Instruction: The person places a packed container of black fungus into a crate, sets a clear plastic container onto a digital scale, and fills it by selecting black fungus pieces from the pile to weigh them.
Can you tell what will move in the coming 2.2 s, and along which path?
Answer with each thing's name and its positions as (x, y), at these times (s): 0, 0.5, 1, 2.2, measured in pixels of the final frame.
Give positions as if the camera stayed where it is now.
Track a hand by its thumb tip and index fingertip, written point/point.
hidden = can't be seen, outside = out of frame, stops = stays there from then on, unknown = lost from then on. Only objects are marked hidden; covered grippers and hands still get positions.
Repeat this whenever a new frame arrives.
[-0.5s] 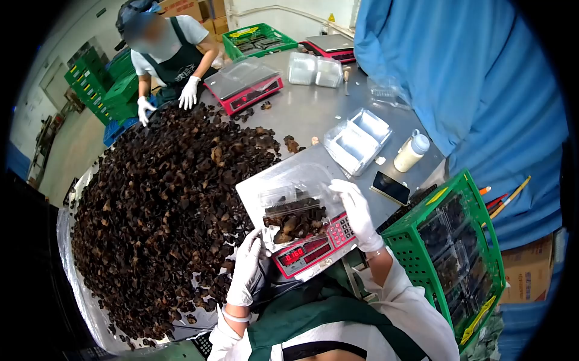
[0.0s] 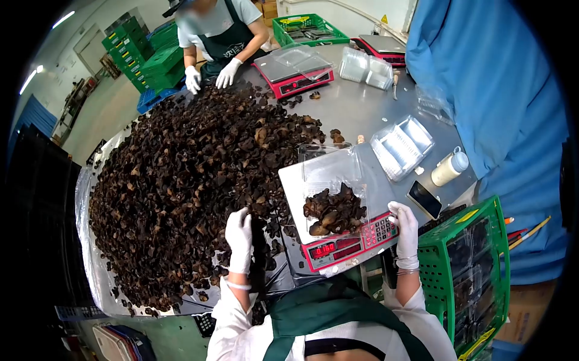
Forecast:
piece of black fungus: hidden (255, 215) (299, 221) hidden
left hand: (250, 216)/(245, 211) (248, 218)/(248, 218) (291, 226)/(287, 224) (303, 239)/(302, 236)
right hand: (402, 209)/(392, 204) (379, 210)/(371, 207) (352, 208)/(346, 202) (363, 230)/(359, 234)

